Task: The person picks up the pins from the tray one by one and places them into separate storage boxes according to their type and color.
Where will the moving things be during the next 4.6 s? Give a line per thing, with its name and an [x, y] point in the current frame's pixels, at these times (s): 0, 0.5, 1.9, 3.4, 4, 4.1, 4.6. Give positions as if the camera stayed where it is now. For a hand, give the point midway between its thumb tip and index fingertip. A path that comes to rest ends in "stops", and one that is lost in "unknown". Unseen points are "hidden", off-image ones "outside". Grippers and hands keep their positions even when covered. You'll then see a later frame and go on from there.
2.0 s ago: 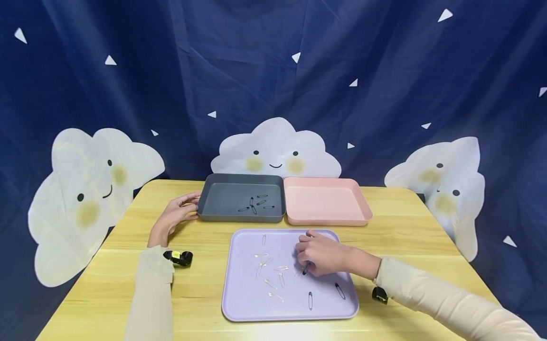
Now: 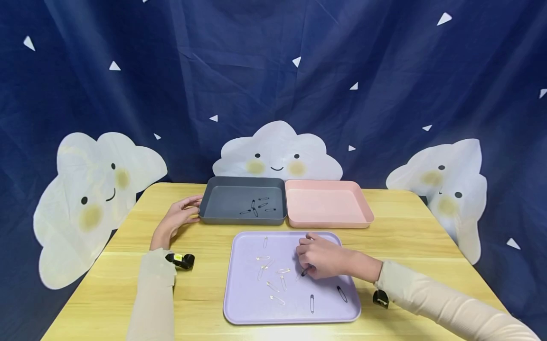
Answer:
black safety pin: [305, 272] [305, 272] [292, 230] hidden hidden hidden [237, 204]
right hand: [308, 272] [309, 271] [296, 230] [245, 191] [241, 196] stops

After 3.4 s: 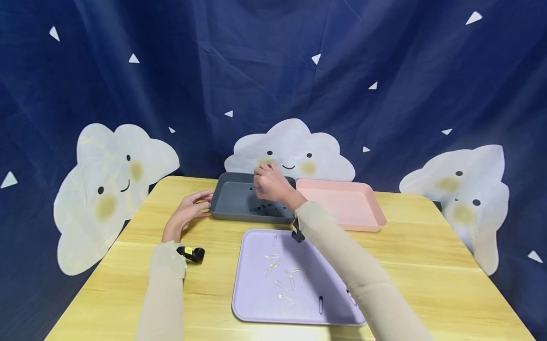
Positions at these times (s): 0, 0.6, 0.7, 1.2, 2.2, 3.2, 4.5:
right hand: [257, 189] [253, 193] [252, 194] [252, 196] [264, 194] [300, 248] [324, 310]

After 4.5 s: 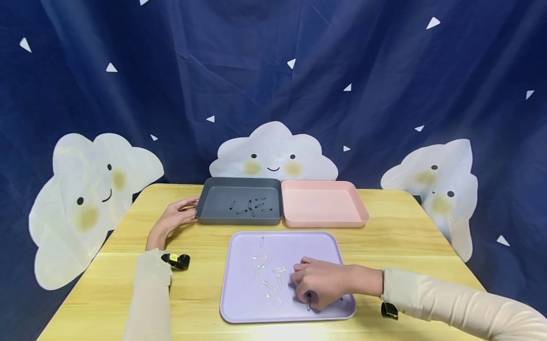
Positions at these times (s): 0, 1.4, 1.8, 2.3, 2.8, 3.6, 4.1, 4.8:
black safety pin: [309, 300] [307, 300] [304, 299] [303, 299] [301, 278] [277, 196] [273, 188] [272, 199]
right hand: [310, 307] [312, 300] [310, 299] [309, 299] [301, 282] [274, 200] [269, 189] [272, 197]

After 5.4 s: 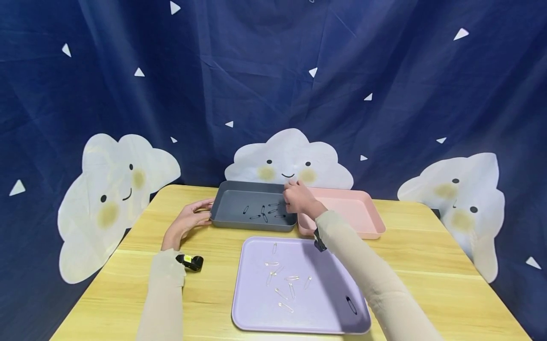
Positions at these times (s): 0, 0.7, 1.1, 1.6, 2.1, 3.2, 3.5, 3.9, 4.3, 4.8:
black safety pin: [351, 305] [351, 305] [351, 305] [351, 305] [351, 305] [351, 305] [349, 304] [346, 304] [343, 303] [338, 297]
right hand: [289, 207] [289, 209] [288, 208] [291, 208] [307, 227] [351, 296] [345, 300] [341, 299] [345, 309] [341, 297]

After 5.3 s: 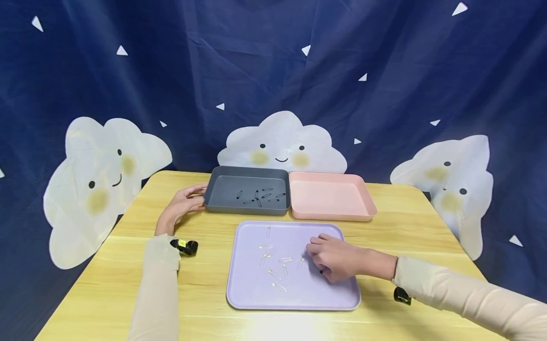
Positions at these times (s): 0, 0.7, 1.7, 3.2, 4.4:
black safety pin: [322, 272] [309, 237] [273, 178] [249, 187] [250, 188]
right hand: [325, 272] [310, 239] [271, 180] [247, 183] [253, 181]

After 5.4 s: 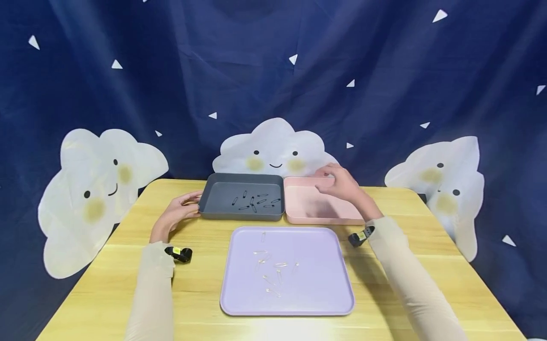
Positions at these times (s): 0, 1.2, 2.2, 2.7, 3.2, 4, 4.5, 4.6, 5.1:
left hand: [198, 199] [226, 189] [270, 252] [269, 289] [267, 290] [265, 291] [266, 289] stops
right hand: [315, 182] [373, 197] [365, 203] stops

